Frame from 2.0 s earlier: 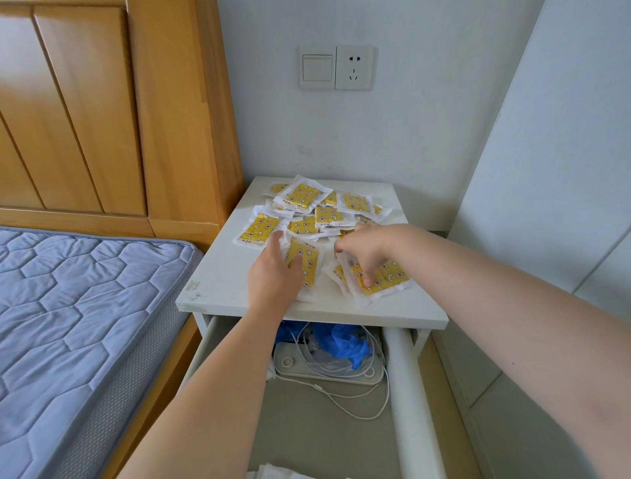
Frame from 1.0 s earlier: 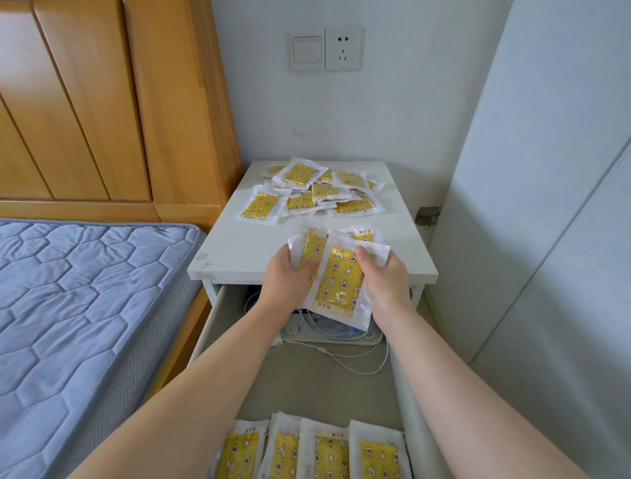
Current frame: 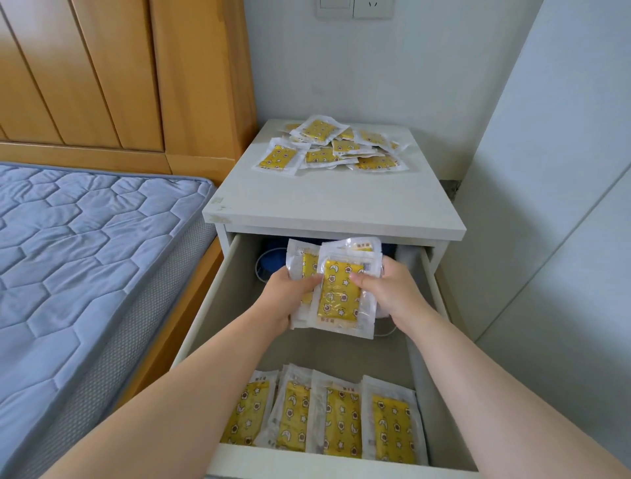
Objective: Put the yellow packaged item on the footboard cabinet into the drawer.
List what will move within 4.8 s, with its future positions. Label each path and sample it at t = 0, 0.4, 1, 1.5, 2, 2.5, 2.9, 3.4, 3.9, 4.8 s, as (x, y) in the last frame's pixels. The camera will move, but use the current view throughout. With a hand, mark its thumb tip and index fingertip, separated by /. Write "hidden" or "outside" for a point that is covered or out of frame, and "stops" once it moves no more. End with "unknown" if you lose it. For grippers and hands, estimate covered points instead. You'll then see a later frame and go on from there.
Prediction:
small stack of yellow packets: (309, 274) (306, 278) (307, 299) (301, 297) (296, 313) (302, 325) (276, 343) (240, 408) (241, 405) (242, 402)
small stack of yellow packets: (341, 289) (343, 292) (331, 333) (335, 399) (330, 418) (330, 418) (330, 418) (330, 418) (320, 419) (323, 410)
left hand: (322, 276)/(318, 272) (323, 282)/(314, 273) (321, 314)/(318, 292) (306, 295)/(298, 284) (297, 304)/(300, 296) (309, 309)/(308, 311) (281, 321)/(280, 313) (253, 379)/(270, 351) (268, 398)/(295, 363) (315, 230)/(316, 236)
right hand: (347, 272)/(349, 261) (347, 269)/(342, 266) (341, 312)/(342, 301) (344, 374)/(348, 363) (343, 310)/(346, 310) (324, 298)/(325, 307) (303, 325)/(299, 324) (298, 369)/(303, 346) (319, 413)/(318, 376) (358, 238)/(354, 242)

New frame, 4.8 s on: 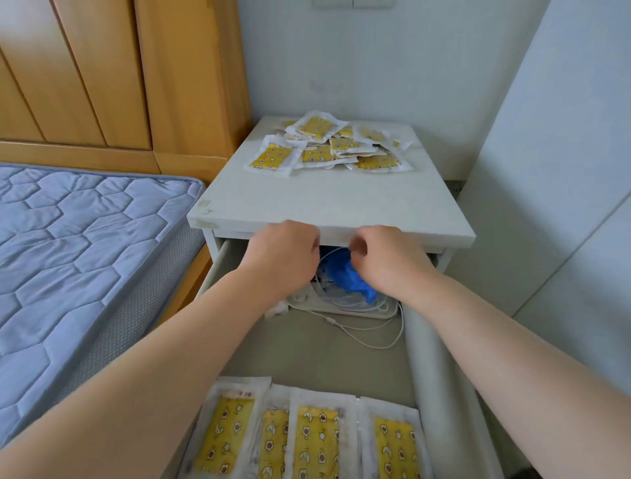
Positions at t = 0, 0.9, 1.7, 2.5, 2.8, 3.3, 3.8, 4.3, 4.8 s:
bunch of yellow packets: hidden hidden (328, 153) (328, 168) (326, 167) (351, 171) (329, 182) (326, 170) (368, 144)
left hand: (310, 238)/(311, 244) (308, 175)/(301, 149) (321, 176)/(313, 143) (330, 184)/(325, 155) (328, 182)/(321, 152) (320, 171)/(310, 155) (320, 173)/(307, 144) (317, 175)/(303, 118) (284, 145)/(264, 122)
right hand: (357, 247)/(353, 251) (366, 174)/(367, 142) (355, 176)/(342, 168) (374, 143)/(371, 160) (381, 135)/(383, 120) (376, 163)/(385, 153) (328, 181)/(342, 145) (344, 168)/(354, 132) (369, 142)/(364, 135)

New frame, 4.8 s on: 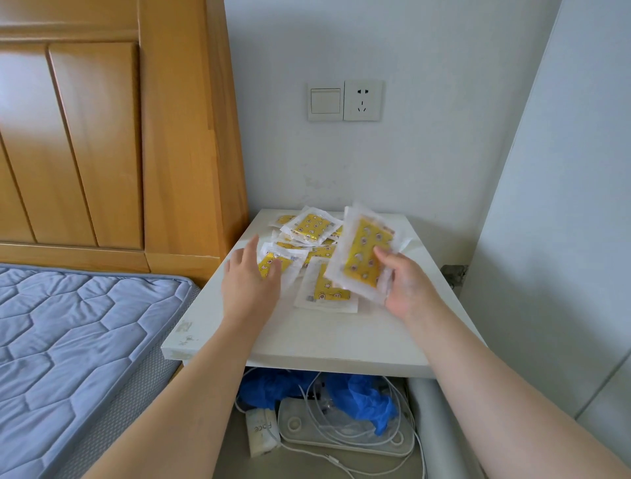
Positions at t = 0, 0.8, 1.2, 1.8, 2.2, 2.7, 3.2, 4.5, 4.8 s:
bunch of yellow packets: (366, 253) (382, 247) (399, 242) (394, 250) (381, 253) (401, 248) (373, 256) (378, 378) (342, 417)
yellow packets in white wrappers: (273, 263) (270, 271) (318, 270) (356, 289) (358, 296) (328, 264) (335, 257) (321, 460) outside
left hand: (277, 255)/(256, 231) (272, 280)/(243, 239) (294, 258)/(286, 236) (352, 288)/(310, 265) (350, 293)/(312, 243) (322, 262)/(309, 250) (331, 271)/(329, 253) (330, 403)/(326, 385) (318, 473)/(313, 451)
right hand: (367, 250)/(361, 244) (378, 247)/(371, 239) (393, 242)/(385, 235) (387, 249)/(377, 245) (372, 257)/(367, 252) (390, 249)/(386, 241) (366, 262)/(362, 248) (365, 380)/(371, 374) (336, 417)/(336, 398)

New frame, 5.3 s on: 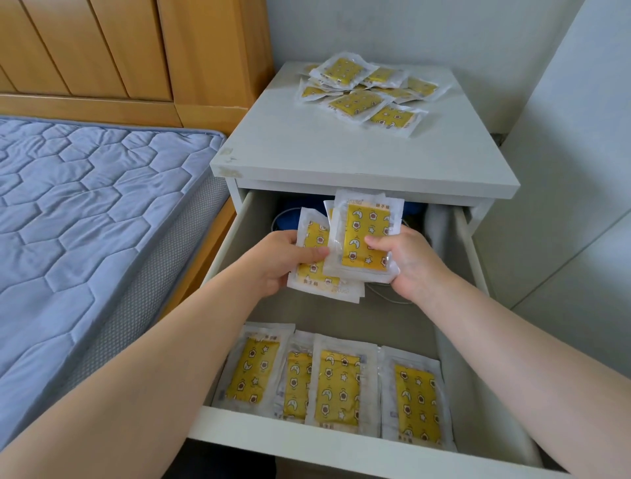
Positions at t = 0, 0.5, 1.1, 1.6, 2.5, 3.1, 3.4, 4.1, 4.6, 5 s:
bunch of yellow packets: (366, 237) (356, 261) (370, 304) (418, 355) (421, 403) (427, 406) (428, 414) (421, 396) stops
yellow packets in white wrappers: (317, 257) (315, 272) (329, 286) (320, 278) (329, 281) (323, 277) (324, 278) (311, 284) (247, 366) (242, 372)
left hand: (330, 253)/(330, 245) (334, 272)/(331, 256) (345, 304)/(345, 285) (328, 282)/(327, 267) (337, 282)/(337, 264) (331, 277)/(329, 260) (331, 277)/(331, 260) (319, 290)/(321, 273) (265, 326)/(277, 301) (273, 361)/(289, 340)
right hand: (361, 241)/(359, 221) (358, 246)/(356, 236) (378, 291)/(378, 289) (421, 336)/(401, 323) (417, 383)/(410, 352) (399, 374)/(400, 363) (402, 404)/(396, 378) (343, 272)/(337, 263) (284, 329)/(280, 321) (325, 366)/(336, 335)

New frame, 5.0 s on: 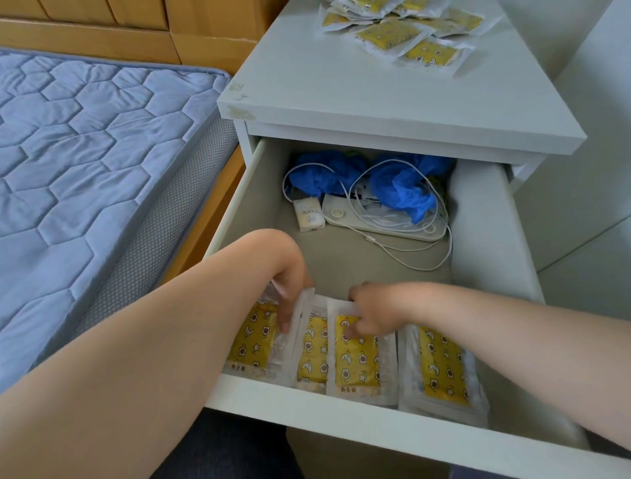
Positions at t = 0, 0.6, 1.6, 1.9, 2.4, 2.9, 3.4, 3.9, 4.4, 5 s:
yellow packets in white wrappers: (256, 336) (254, 337) (255, 318) stops
pair of yellow packets: (410, 43) (410, 43) (410, 43) (410, 43) (394, 51) (402, 68) (403, 77) (400, 67) (397, 57) (418, 38)
left hand: (287, 325)/(302, 303) (315, 311)/(331, 285) (363, 72)/(376, 50) (376, 73)/(365, 30) (402, 55)/(388, 18) (383, 59)/(367, 36) (396, 63)/(400, 32) (406, 79)/outside (393, 50)/(386, 16) (397, 45)/(387, 30)
right hand: (341, 332)/(352, 301) (348, 309)/(362, 299) (474, 53)/(460, 69) (452, 55)/(466, 34) (464, 23)/(449, 44) (409, 83)/(430, 53) (447, 77)/(449, 38) (427, 74)/(460, 4) (409, 72)/(421, 56) (423, 41)/(441, 50)

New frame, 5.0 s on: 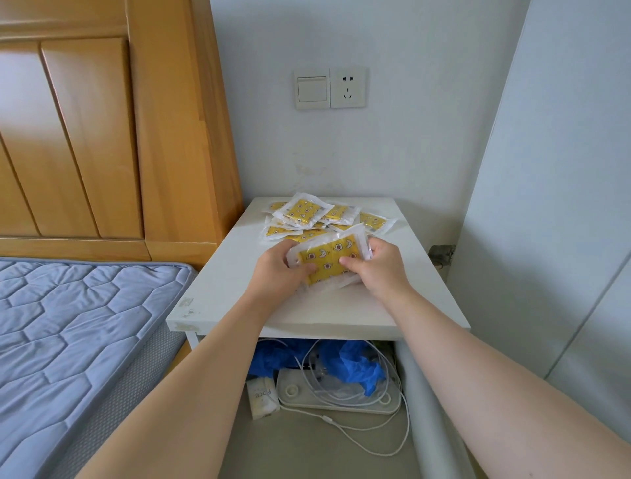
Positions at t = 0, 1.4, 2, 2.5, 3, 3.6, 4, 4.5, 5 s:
pair of yellow packets: (329, 257) outside outside outside outside outside hidden hidden hidden
loose pile of yellow packets: (310, 215) (310, 215) (310, 215) (310, 215) (310, 215) (310, 215) (310, 215) (314, 219) (318, 239)
left hand: (315, 261)/(307, 251) (212, 471)/(229, 456) outside unknown
right hand: (334, 257)/(350, 257) outside outside outside (297, 412)/(291, 418) (366, 278)/(362, 262) (354, 230)/(373, 213) (335, 228)/(340, 213) (342, 252)/(343, 230)

